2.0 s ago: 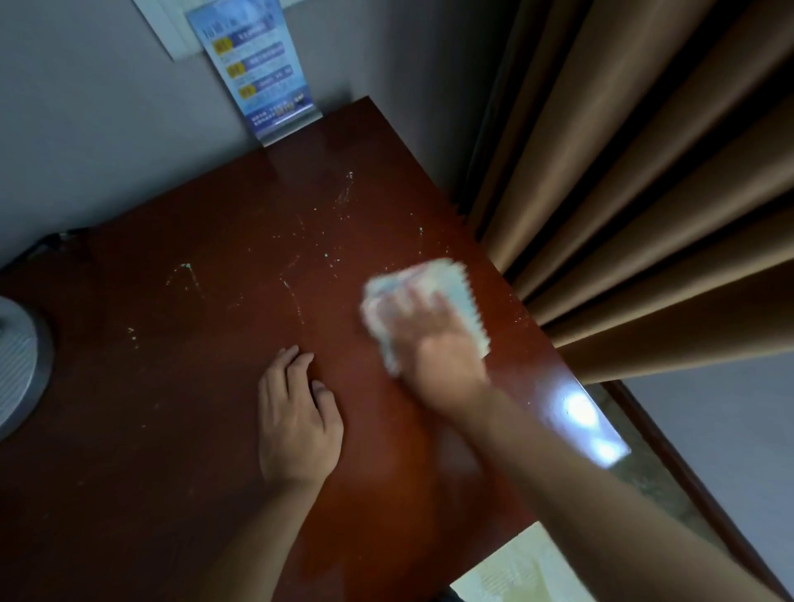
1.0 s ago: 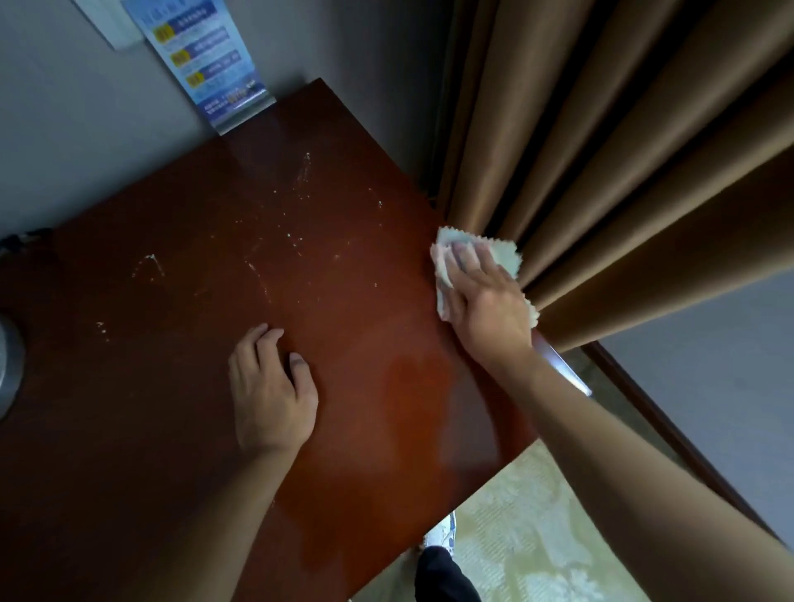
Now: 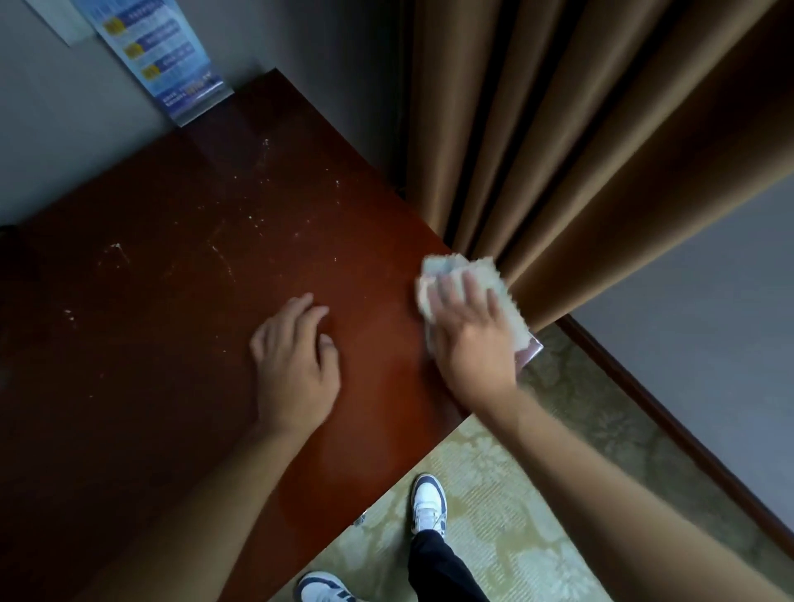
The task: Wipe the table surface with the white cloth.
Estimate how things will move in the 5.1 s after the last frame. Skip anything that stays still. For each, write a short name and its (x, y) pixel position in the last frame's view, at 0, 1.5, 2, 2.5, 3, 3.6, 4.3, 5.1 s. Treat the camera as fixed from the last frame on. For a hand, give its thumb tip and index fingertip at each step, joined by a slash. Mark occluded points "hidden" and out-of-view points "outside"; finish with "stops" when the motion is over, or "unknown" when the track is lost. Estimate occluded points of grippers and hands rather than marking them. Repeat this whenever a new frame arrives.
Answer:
white pastel cleaning cloth: (471, 303) (471, 280) (390, 248) (362, 268) (373, 247) (395, 330) (412, 304) (281, 398)
left hand: (323, 339)/(323, 311) (386, 351)/(384, 324) (301, 407)/(304, 376) (296, 429)/(303, 395) (303, 424)/(308, 397) (301, 424)/(305, 397) (304, 424)/(307, 398) (131, 535)/(136, 499)
right hand: (435, 323)/(430, 288) (444, 291)/(436, 255) (362, 280)/(344, 254) (342, 308)/(318, 284) (351, 281)/(333, 259) (375, 371)/(353, 340) (391, 338)/(370, 310) (267, 449)/(248, 399)

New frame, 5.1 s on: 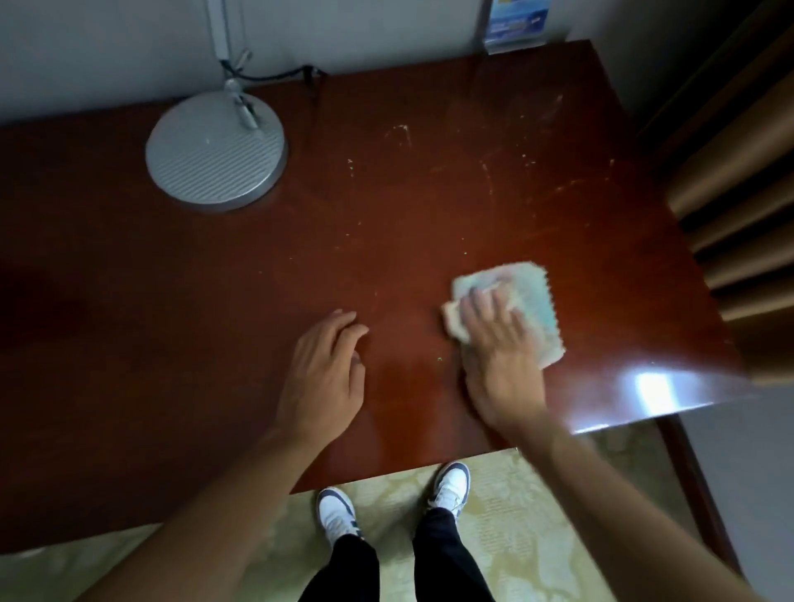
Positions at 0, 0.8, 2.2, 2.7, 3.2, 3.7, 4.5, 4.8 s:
white pastel cleaning cloth: (506, 314) (501, 334) (294, 400) (261, 391) (205, 456) (177, 453) (309, 269) (361, 227)
left hand: (351, 355)/(359, 331) (334, 370)/(341, 344) (208, 385)/(223, 358) (142, 447)/(154, 419) (116, 539)/(119, 497) (96, 518)/(115, 467) (239, 279)/(230, 247) (257, 264)/(256, 238)
right hand: (472, 349)/(472, 301) (463, 347)/(468, 306) (269, 454)/(248, 424) (246, 433)/(227, 415) (212, 492)/(172, 485) (150, 522)/(147, 478) (281, 299)/(277, 266) (345, 256)/(338, 224)

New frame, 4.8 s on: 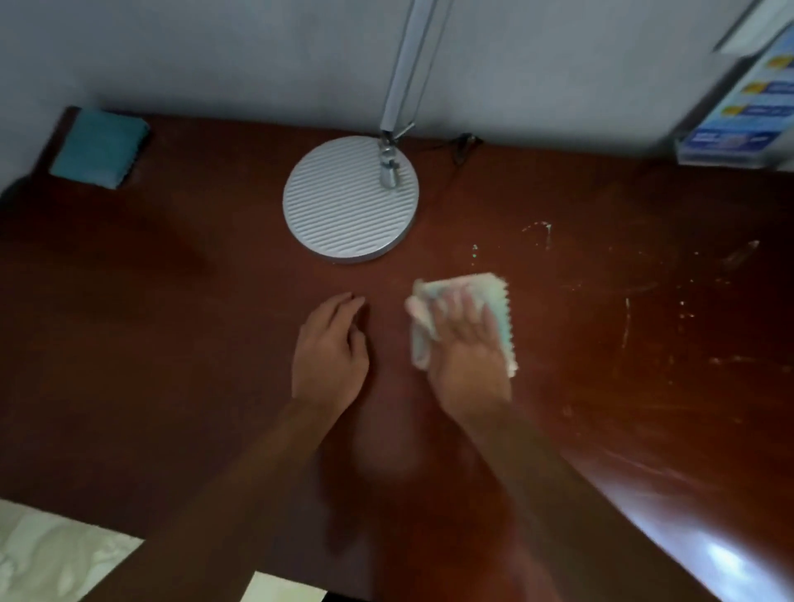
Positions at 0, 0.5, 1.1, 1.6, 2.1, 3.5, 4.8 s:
white pastel cleaning cloth: (464, 324) (467, 356) (499, 264) (536, 214) (548, 177) (487, 309) (470, 294)
left hand: (350, 334)/(357, 304) (411, 315)/(418, 286) (425, 296)/(431, 275) (444, 264)/(450, 243) (442, 261)/(448, 241) (407, 281)/(430, 260) (342, 364)/(360, 341)
right hand: (437, 350)/(440, 310) (438, 390)/(428, 348) (475, 280)/(465, 251) (513, 222)/(499, 196) (529, 186)/(515, 163) (464, 326)/(448, 304) (440, 297)/(424, 266)

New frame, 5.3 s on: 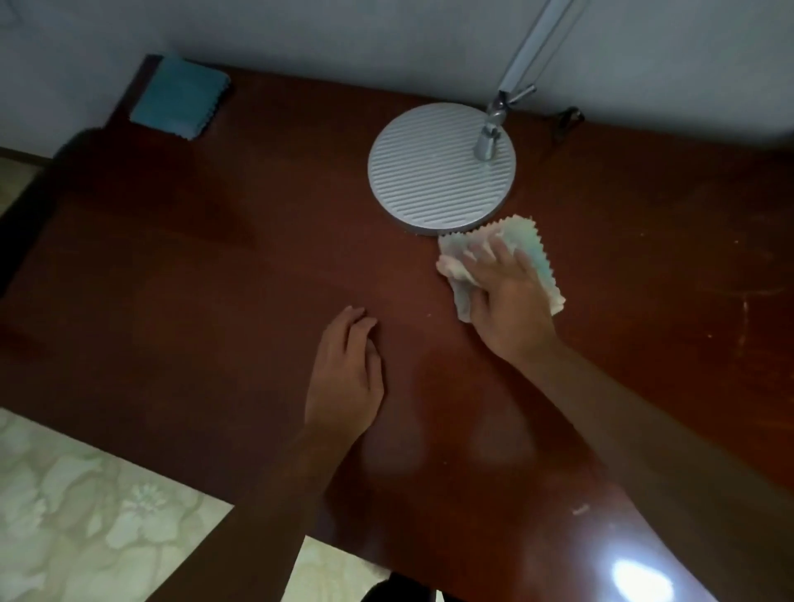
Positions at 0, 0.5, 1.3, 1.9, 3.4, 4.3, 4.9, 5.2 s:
white pastel cleaning cloth: (500, 268) (391, 257) (448, 444) (457, 419) (397, 381) (294, 303) (361, 485) (384, 404)
left hand: (366, 345)/(372, 321) (356, 337)/(354, 313) (335, 429)/(346, 403) (334, 433)/(342, 407) (328, 387)/(327, 365) (232, 394)/(229, 369) (281, 449)/(285, 412) (280, 448)/(284, 418)
right hand: (477, 287)/(456, 263) (369, 272)/(351, 242) (425, 473)/(404, 429) (428, 440)/(420, 394) (376, 405)/(356, 373) (281, 328)/(263, 309) (335, 520)/(313, 478) (363, 430)/(347, 385)

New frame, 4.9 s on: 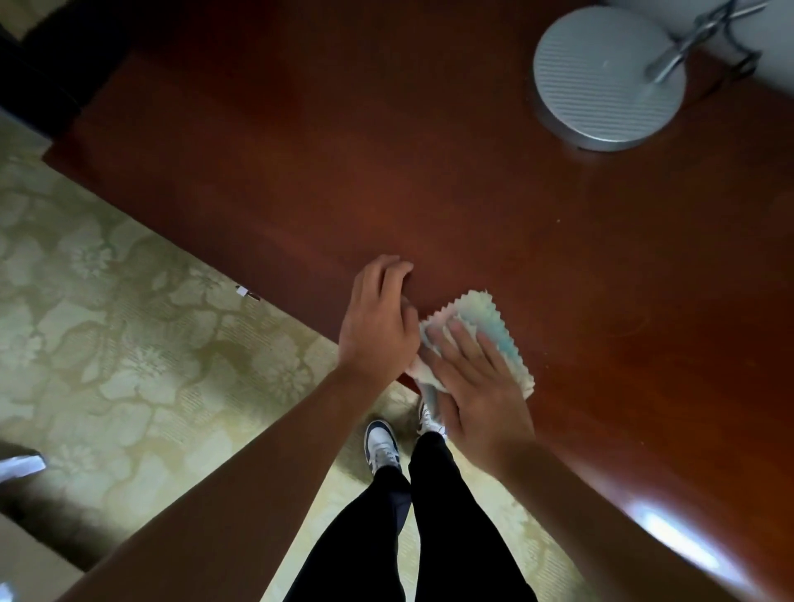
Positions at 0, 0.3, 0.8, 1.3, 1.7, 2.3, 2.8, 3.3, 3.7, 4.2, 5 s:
white pastel cleaning cloth: (471, 353) (509, 287) (634, 264) (624, 262) (592, 246) (584, 249) outside outside outside outside (777, 166)
left hand: (398, 305)/(407, 273) (396, 305)/(403, 279) (455, 276)/(462, 249) (470, 280)/(475, 254) (472, 279)/(476, 253) (525, 288)/(534, 255) (775, 316)/(778, 294) outside outside outside (693, 198)/(695, 178)
right hand: (440, 377)/(424, 338) (481, 307)/(470, 265) (599, 261)/(611, 225) (593, 260)/(601, 225) (557, 237)/(561, 210) (547, 259)/(554, 219) outside (775, 365)/outside outside outside (739, 163)/(768, 125)

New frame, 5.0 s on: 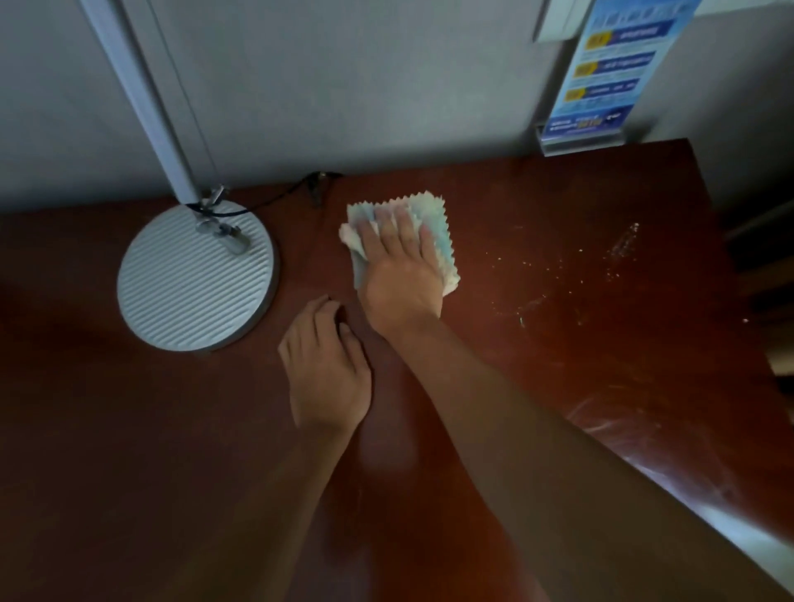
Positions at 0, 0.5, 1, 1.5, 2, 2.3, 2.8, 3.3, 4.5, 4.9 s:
white pastel cleaning cloth: (401, 245) (646, 292) (586, 296) (604, 341) (646, 342) (577, 265) (660, 307) (685, 294) (469, 182) (495, 339)
left hand: (339, 331)/(333, 308) (346, 330)/(346, 308) (493, 333)/(496, 300) (532, 325)/(524, 300) (530, 321)/(525, 295) (523, 314)/(509, 290) (518, 321)/(511, 294) (525, 319)/(516, 295) (397, 295)/(386, 269) (397, 295)/(383, 269)
right hand: (366, 266)/(366, 219) (607, 298)/(618, 248) (541, 315)/(548, 262) (565, 367)/(555, 319) (605, 363)/(601, 321) (536, 284)/(529, 244) (625, 322)/(622, 282) (642, 302)/(646, 258) (429, 180)/(427, 155) (461, 357)/(446, 321)

